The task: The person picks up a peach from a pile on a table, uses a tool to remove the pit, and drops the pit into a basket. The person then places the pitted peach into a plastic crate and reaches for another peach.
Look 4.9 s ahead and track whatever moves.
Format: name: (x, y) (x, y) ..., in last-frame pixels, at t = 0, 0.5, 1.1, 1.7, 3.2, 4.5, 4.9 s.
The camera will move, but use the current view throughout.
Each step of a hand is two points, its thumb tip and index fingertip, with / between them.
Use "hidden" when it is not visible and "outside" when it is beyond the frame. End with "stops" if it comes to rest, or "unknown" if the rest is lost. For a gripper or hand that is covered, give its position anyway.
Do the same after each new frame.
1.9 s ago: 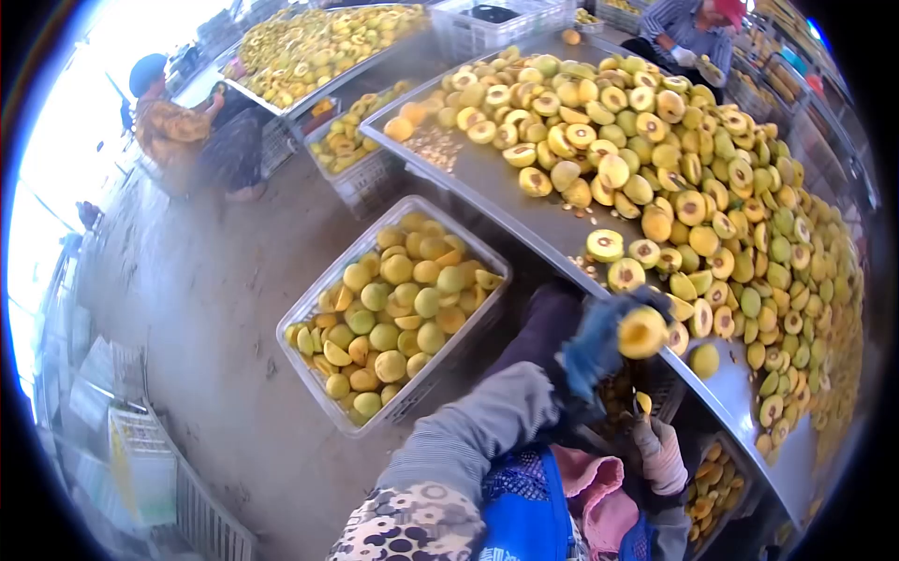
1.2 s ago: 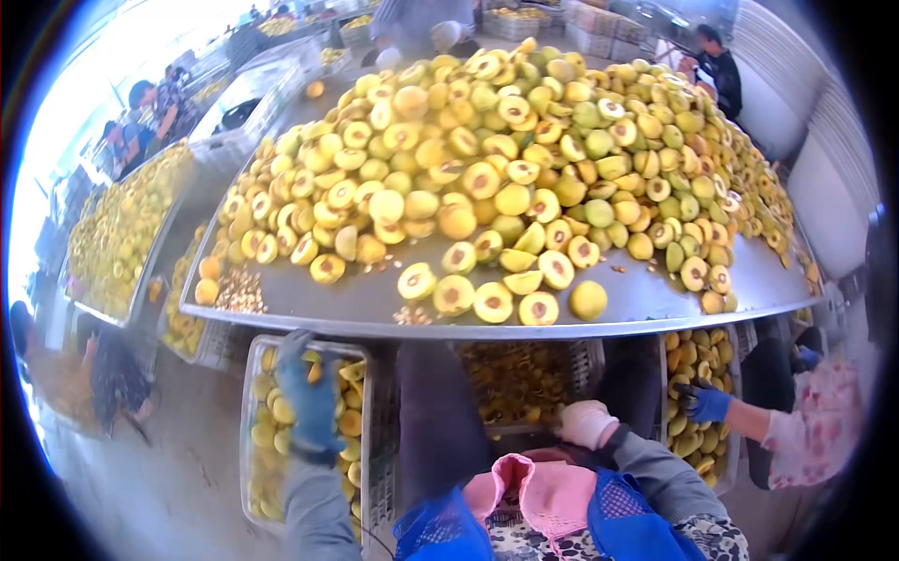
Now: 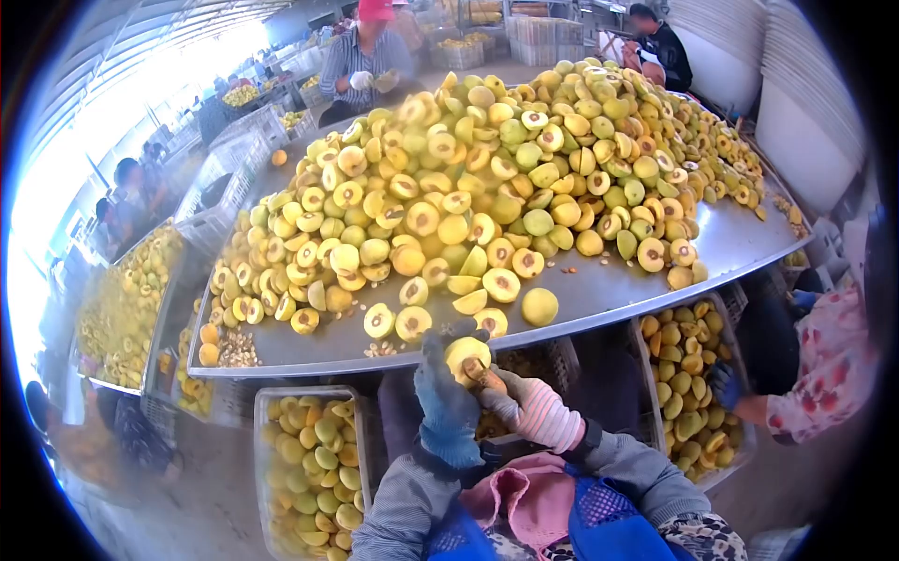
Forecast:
pitting tool with wooden handle: (487, 377) (506, 407) (508, 395) (516, 369) (503, 391) (505, 385) (500, 394)
yellow peach half: (413, 324) (413, 324) (413, 324) (430, 321) (487, 384) stops
left hand: (457, 345)/(460, 331) (407, 365)/(427, 354) (322, 396)/(301, 385) (433, 319)/(426, 304) (514, 375)/(494, 360) (504, 366)/(479, 349) (493, 363)/(487, 354)
right hand: (486, 397)/(490, 367) (518, 414)/(508, 427) (510, 403)/(515, 414) (512, 382)/(509, 371) (507, 410)/(510, 374) (503, 402)/(509, 393) (495, 410)/(499, 407)

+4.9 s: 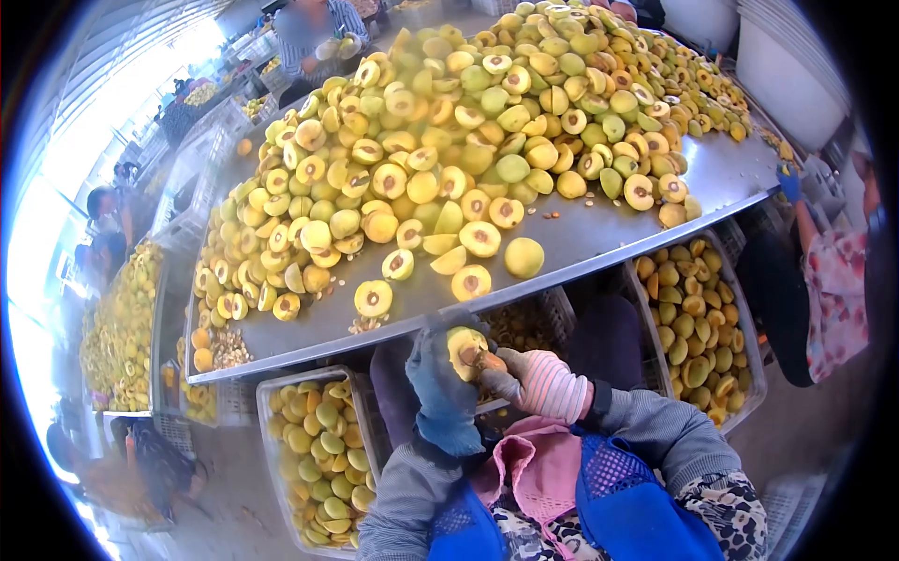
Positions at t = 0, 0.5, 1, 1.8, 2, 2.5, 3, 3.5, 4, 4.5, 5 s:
pitting tool with wooden handle: (487, 360) (501, 371) (500, 380) (499, 393) (499, 397) (509, 364) (506, 374) (510, 366) (505, 331) (482, 330) (490, 338)
yellow peach half: (466, 352) (470, 363) (473, 370) (477, 381) (478, 384) hidden hidden hidden hidden hidden hidden
yellow peach half: (372, 297) (372, 297) (372, 297) (372, 297) (372, 297) (372, 297) (372, 297) (372, 297) (377, 296) (444, 318) (462, 329)
left hand: (471, 330)/(465, 320) (473, 348)/(481, 335) (478, 338)/(480, 336) (502, 363)/(510, 357) (461, 345)/(498, 354) (300, 519)/(299, 516) (358, 547)/(354, 546) (334, 335)/(313, 310) (382, 297)/(369, 286) (462, 328)/(424, 290) (481, 327)/(438, 298)
right hand: (482, 379)/(489, 373) (495, 384)/(491, 389) (496, 381)/(502, 379) (506, 401)/(517, 418) (500, 400)/(498, 413) (511, 368)/(527, 380) (506, 384)/(516, 382) (508, 384)/(510, 358) (504, 355)/(505, 317) (480, 351)/(482, 314) (492, 358)/(496, 328)

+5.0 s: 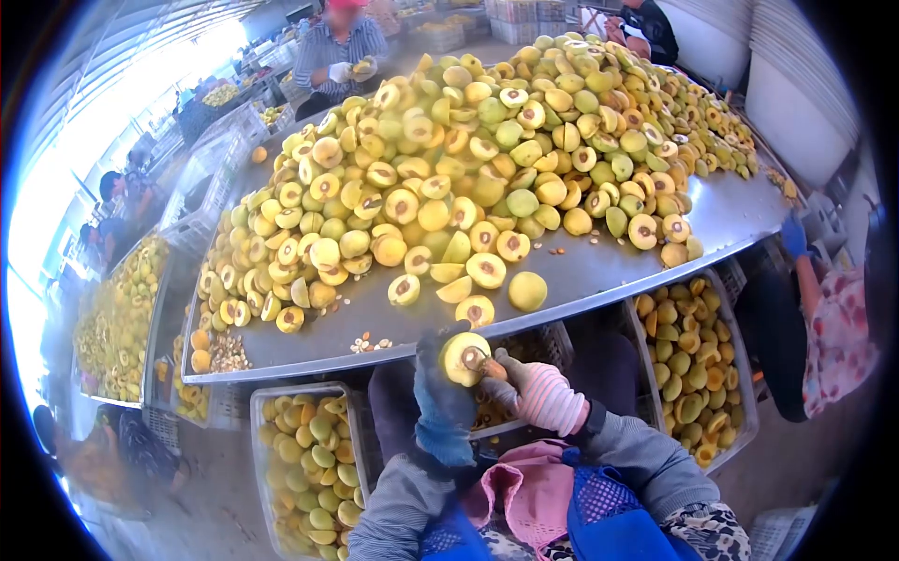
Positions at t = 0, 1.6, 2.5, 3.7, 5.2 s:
pitting tool with wooden handle: (490, 367) (510, 403) (505, 378) (527, 368) (507, 407)
yellow peach half: (475, 311) (475, 311) (475, 311) (446, 303) (476, 362)
left hand: (483, 356)/(444, 326) (294, 397)/(295, 390) (330, 374)/(313, 372) (450, 296)/(457, 287) (430, 337)/(470, 340)
right hand: (491, 387)/(496, 358) (508, 415)/(521, 404) (504, 403)/(509, 389) (525, 392)/(528, 357) (508, 417)/(500, 430)

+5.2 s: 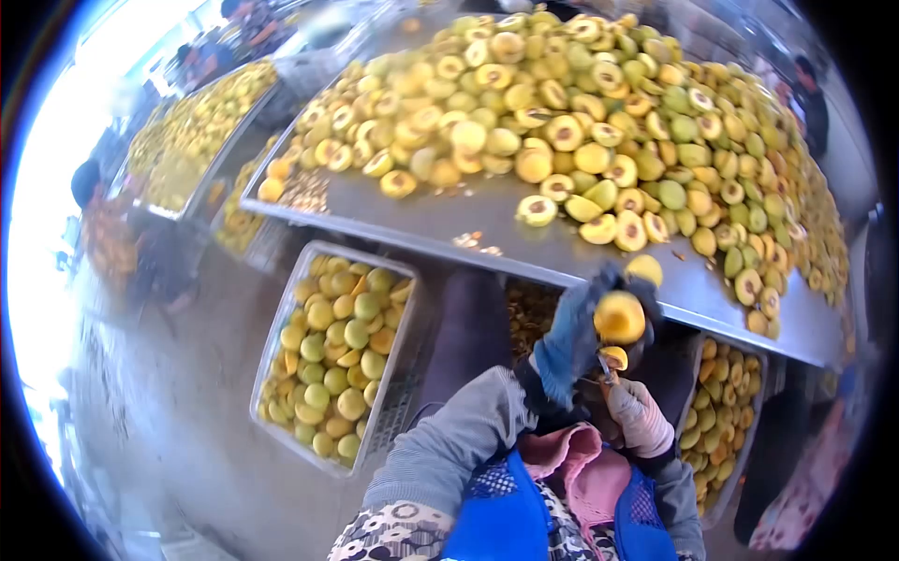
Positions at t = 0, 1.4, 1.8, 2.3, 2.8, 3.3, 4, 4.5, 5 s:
pitting tool with wooden handle: (610, 374) (576, 377) (608, 365) (650, 378) (651, 334) (633, 348) (636, 347) (633, 366) (617, 381)
round yellow peach half: (643, 271) (643, 271) (643, 271) (652, 261) (623, 306) (630, 322) (630, 326) (641, 338) (627, 369)
left hand: (598, 269)/(624, 292) (352, 435)/(344, 419) (518, 293)/(513, 277) (673, 273)/(659, 248) (638, 313)/(636, 268) (646, 316)/(648, 293) (635, 304)/(644, 295) (658, 305)/(673, 319) (637, 340)/(649, 356)
right hand: (608, 386)/(588, 395) (569, 383)/(572, 379) (602, 378)/(604, 362) (646, 389)/(646, 369) (651, 350)/(651, 329) (629, 358)/(629, 354) (630, 358)/(637, 346) (631, 375)/(618, 378) (610, 387)/(608, 367)

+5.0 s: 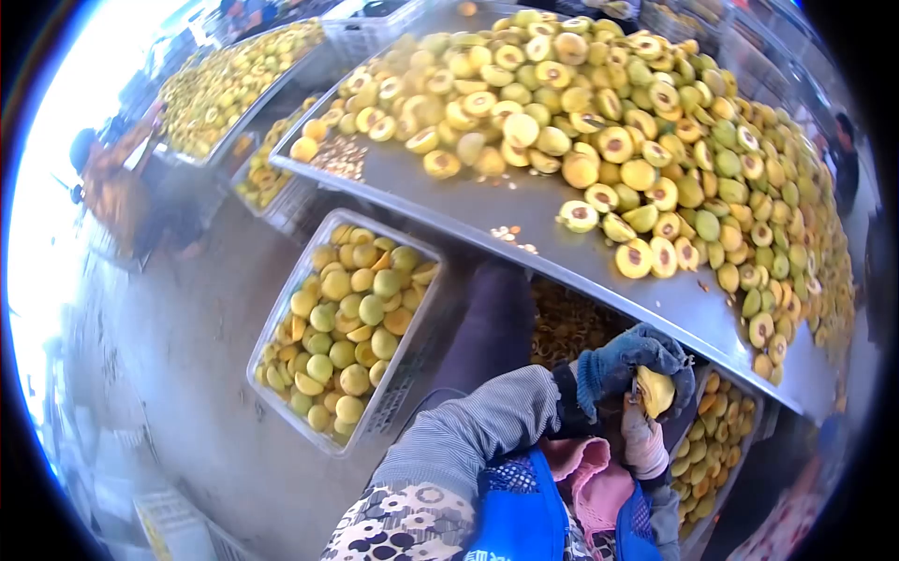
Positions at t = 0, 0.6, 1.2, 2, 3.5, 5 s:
pitting tool with wooden handle: (634, 400) (602, 380) (596, 371) (650, 344) (633, 366) (597, 379)
yellow peach half: (634, 258) (634, 258) (639, 260) (616, 301) (621, 341) hidden
left hand: (671, 364)/(677, 381) (346, 304)/(328, 298) (637, 252)/(646, 229) (651, 300)/(650, 268) (663, 333)/(656, 303) (339, 231)/(334, 230)
right hand: (625, 405)/(626, 384) (596, 392)/(602, 389) (594, 386)/(602, 366) (642, 363)/(659, 328) (626, 381)/(631, 358) (594, 387)/(602, 394)

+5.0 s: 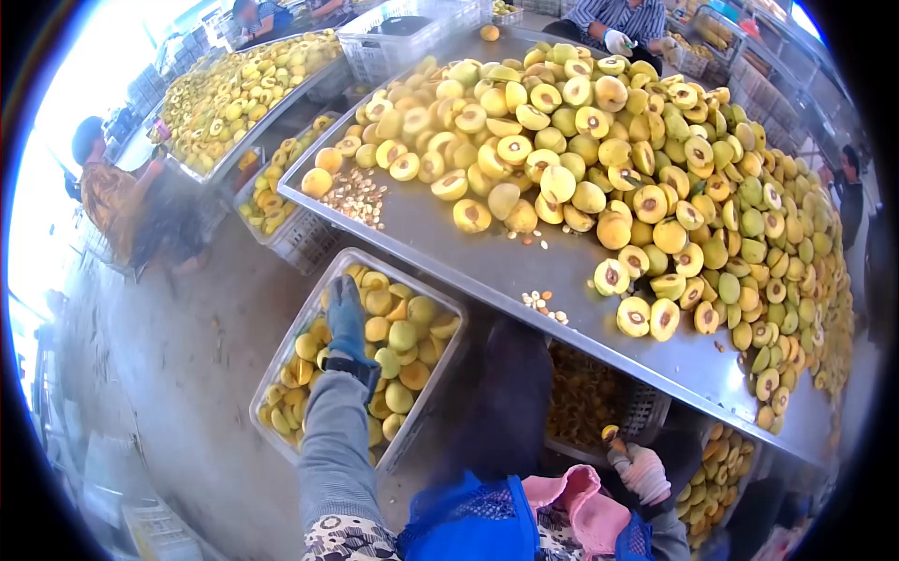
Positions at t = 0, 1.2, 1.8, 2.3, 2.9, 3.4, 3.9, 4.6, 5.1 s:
pitting tool with wooden handle: (615, 442) (639, 444) (679, 437) (682, 446) (671, 457) (653, 462) (618, 440) (626, 448) (700, 412)
yellow peach half: (634, 316) (629, 335) (671, 406) (689, 429) (694, 444) (675, 459) hidden hidden hidden
yellow peach half: (664, 318) (664, 318) (664, 318) (664, 318) (664, 318) (664, 318) (664, 318) (671, 325) (680, 356)
left hand: (356, 282)/(349, 277) (636, 342)/(636, 315) (677, 403)/(687, 369) (706, 432)/(713, 401) (715, 432)/(713, 427) (686, 432)/(696, 429) (322, 384)/(298, 379) (673, 335)/(682, 302) (703, 368)/(699, 329)
right hand: (613, 451)/(618, 455) (635, 458)/(641, 440) (676, 456)/(679, 426) (679, 464)/(680, 434) (671, 469)/(647, 472) (651, 471)/(630, 462) (619, 446)/(613, 458) (624, 459)/(626, 443) (694, 429)/(698, 398)

